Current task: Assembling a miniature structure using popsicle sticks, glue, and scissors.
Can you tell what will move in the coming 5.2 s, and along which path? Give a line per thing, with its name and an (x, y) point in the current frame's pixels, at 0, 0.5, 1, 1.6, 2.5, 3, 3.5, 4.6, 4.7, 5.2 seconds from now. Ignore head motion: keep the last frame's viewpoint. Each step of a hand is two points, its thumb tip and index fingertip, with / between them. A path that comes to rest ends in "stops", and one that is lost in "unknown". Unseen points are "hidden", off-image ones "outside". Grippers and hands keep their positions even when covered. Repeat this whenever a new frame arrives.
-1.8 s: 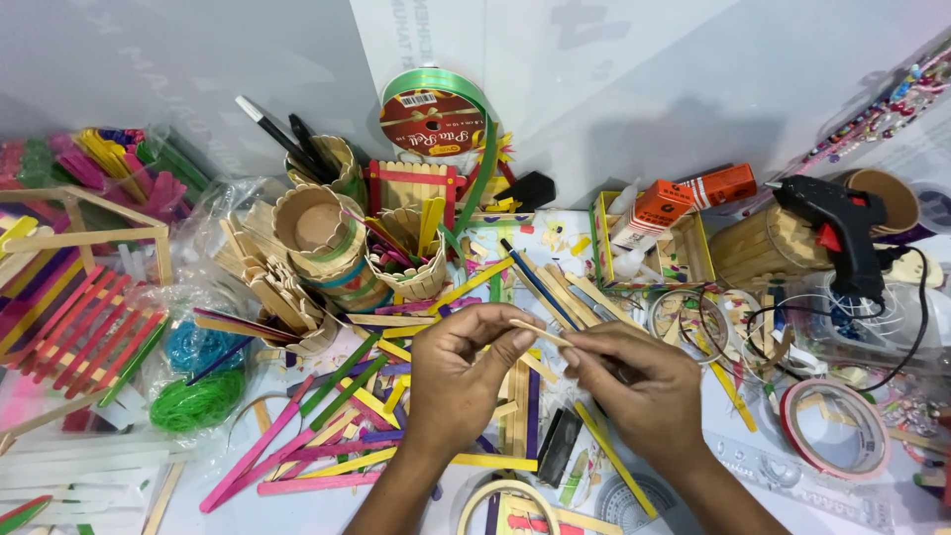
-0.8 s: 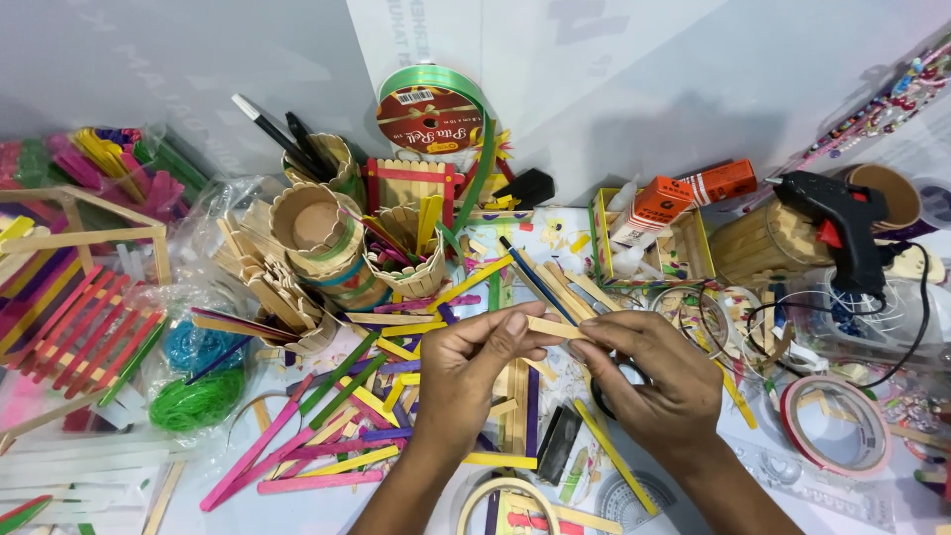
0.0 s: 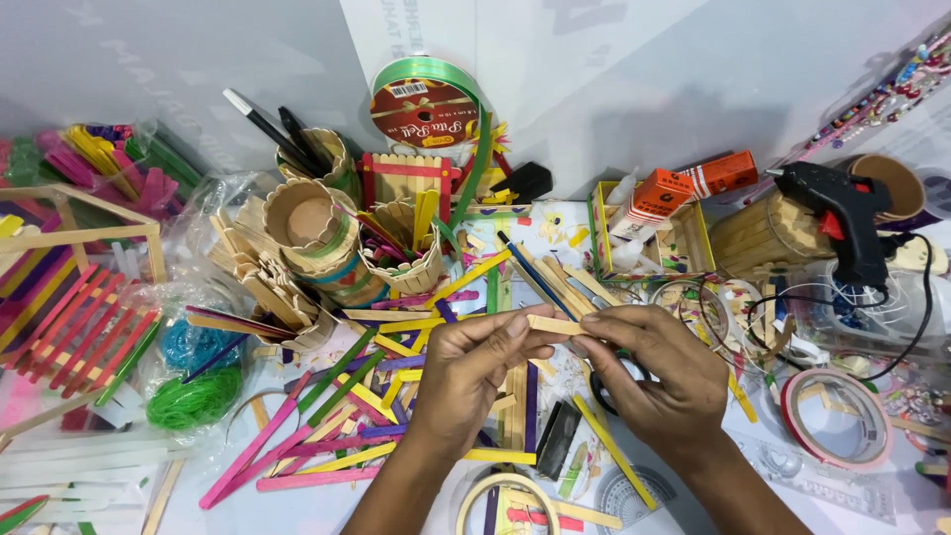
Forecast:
plain wooden popsicle stick: (556, 325) (558, 326) (554, 328) (554, 315) (526, 296) (482, 266) (524, 290) (510, 304) (511, 304) (548, 341)
black-handled scissors: (609, 380) (609, 380) (609, 380) (609, 380) (591, 365) (602, 334) (565, 352) (557, 353) (559, 355) (611, 337)
left hand: (522, 324)/(547, 314) (530, 326)/(552, 314) (542, 331)/(543, 310) (508, 311)/(510, 294) (471, 297)/(473, 281) (415, 292)/(411, 267) (469, 303)/(465, 282) (485, 312)/(483, 290) (488, 312)/(484, 290) (550, 339)/(551, 327)
right hand: (577, 341)/(587, 325) (577, 340)/(587, 326) (568, 343)/(579, 325) (576, 345)/(603, 296) (616, 388)/(605, 366) (585, 383)/(581, 331) (542, 393)/(536, 347) (526, 382)/(534, 363) (527, 384)/(538, 360) (570, 361)/(590, 349)

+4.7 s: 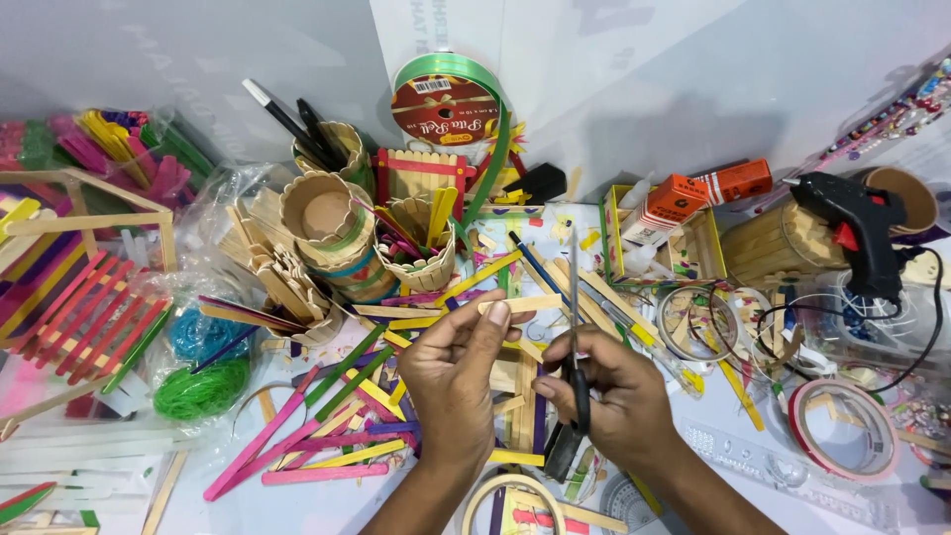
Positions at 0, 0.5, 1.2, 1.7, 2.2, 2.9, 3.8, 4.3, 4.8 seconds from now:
plain wooden popsicle stick: (526, 305) (562, 343) (564, 355) (570, 377) (571, 378) (573, 379) (531, 329) (526, 320) (522, 312)
black-handled scissors: (575, 357) (630, 341) (633, 379) (640, 395) (641, 397) (620, 373) (606, 382) stops
left hand: (503, 312)/(499, 290) (566, 341)/(566, 328) (571, 366)/(573, 368) (575, 393)/(580, 383) (575, 391)/(580, 379) (578, 392)/(578, 388) (542, 335)/(541, 328) (535, 329)/(533, 319) (527, 322)/(521, 303)
right hand: (539, 385)/(550, 361) (583, 363)/(604, 352) (610, 433)/(592, 389) (642, 460)/(592, 415) (638, 459)/(587, 414) (605, 428)/(596, 386) (591, 286)/(601, 282) (588, 218)/(583, 224) (599, 244)/(596, 249)

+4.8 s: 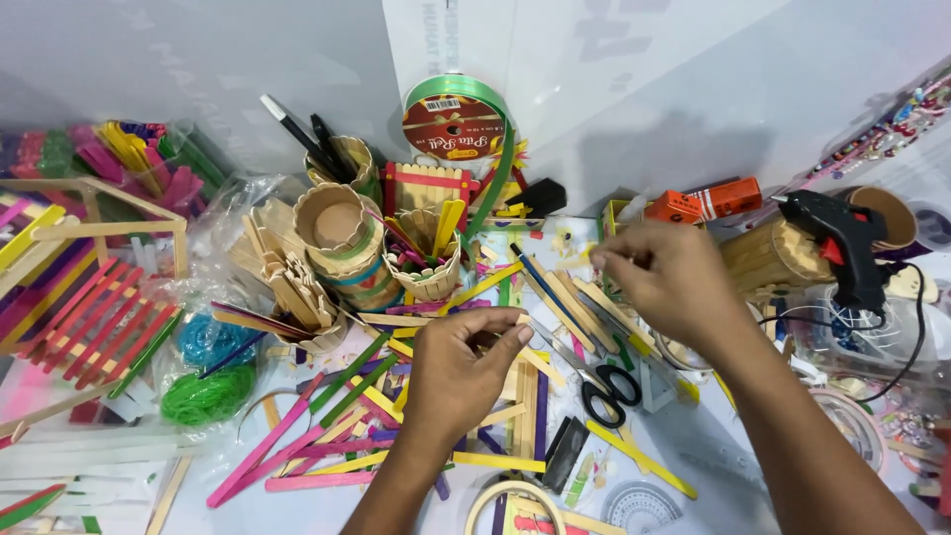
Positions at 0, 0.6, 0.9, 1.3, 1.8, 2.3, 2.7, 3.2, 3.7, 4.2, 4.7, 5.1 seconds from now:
plain wooden popsicle stick: (522, 321) (520, 322) (529, 328) (538, 331) (538, 346) (553, 342) (554, 323) (566, 338) (568, 339) (577, 352) stops
short wooden stick piece: (599, 273) (549, 382) (532, 388) (542, 364) (543, 391) (572, 334) (584, 315) (580, 336) (579, 337) (589, 349) stops
left hand: (527, 330)/(521, 313) (521, 335)/(523, 309) (541, 338)/(534, 319) (555, 344)/(544, 316) (550, 340)/(538, 315) (548, 332)/(546, 318) (535, 333)/(543, 339) (546, 344)/(549, 362) (549, 345)/(552, 360) (553, 351)/(560, 379) (558, 361)/(567, 375) (558, 360)/(565, 378)
right hand: (596, 257)/(593, 261) (571, 373)/(562, 366) (539, 381)/(539, 367) (539, 369)/(537, 368) (549, 367)/(543, 355) (588, 326)/(591, 304) (606, 318)/(605, 305) (594, 339)/(597, 331) (589, 347)/(590, 333) (606, 360)/(607, 343) stops

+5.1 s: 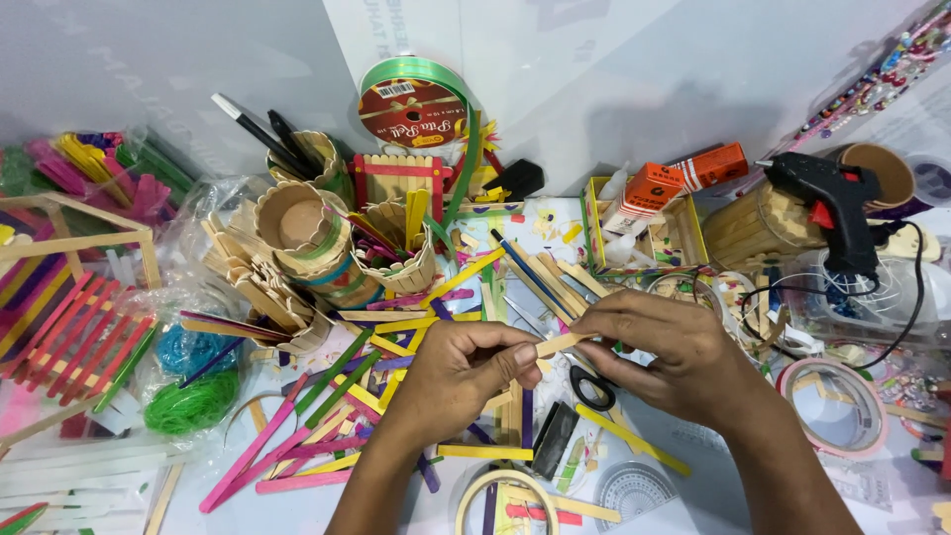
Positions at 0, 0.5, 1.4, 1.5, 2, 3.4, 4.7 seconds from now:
plain wooden popsicle stick: (554, 345) (555, 333) (570, 339) (575, 345) (587, 361) (577, 350) (524, 324)
black-handled scissors: (584, 374) (584, 374) (584, 374) (584, 374) (584, 374) (584, 374) (596, 342)
short wooden stick piece: (565, 342) (570, 331) (585, 336) (589, 342) (598, 358) (583, 350) hidden
left hand: (533, 349)/(542, 366) (525, 336)/(533, 347) (543, 347)/(547, 346) (550, 355)/(551, 346) (560, 374)/(559, 361) (572, 366)/(577, 332) (512, 330)/(532, 353)
right hand: (579, 349)/(573, 332) (575, 350)/(576, 317) (612, 348)/(609, 320) (618, 350)/(618, 329) (628, 357)/(624, 346) (602, 349)/(598, 343) (605, 368)/(585, 323)

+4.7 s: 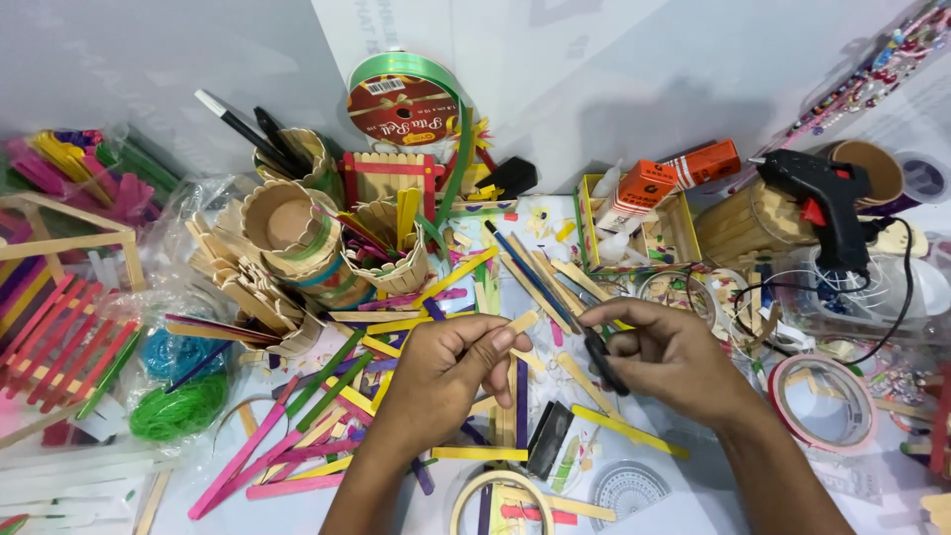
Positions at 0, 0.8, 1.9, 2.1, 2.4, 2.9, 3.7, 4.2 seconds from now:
plain wooden popsicle stick: (520, 324) (523, 326) (518, 320) (535, 343) (550, 356) (553, 314) (529, 347) (561, 331)
black-handled scissors: (593, 342) (589, 367) (581, 349) (571, 373) stops
yellow and purple popsicle stick structure: (490, 415) (490, 415) (490, 415) (490, 415) (490, 415) (490, 415) (483, 407) (489, 390)
left hand: (508, 331)/(529, 353) (513, 333)/(531, 358) (510, 328)/(526, 333) (530, 348)/(536, 374) (537, 352)/(553, 340) (479, 340)/(463, 302) (506, 345)/(515, 328) (478, 335)/(482, 316)
right hand: (602, 367)/(581, 321) (585, 410)/(565, 345) (598, 356)/(586, 343) (561, 369)/(559, 320) (548, 372)/(544, 344) (573, 327)/(572, 311) (541, 363)/(534, 347) (575, 328)/(573, 326)

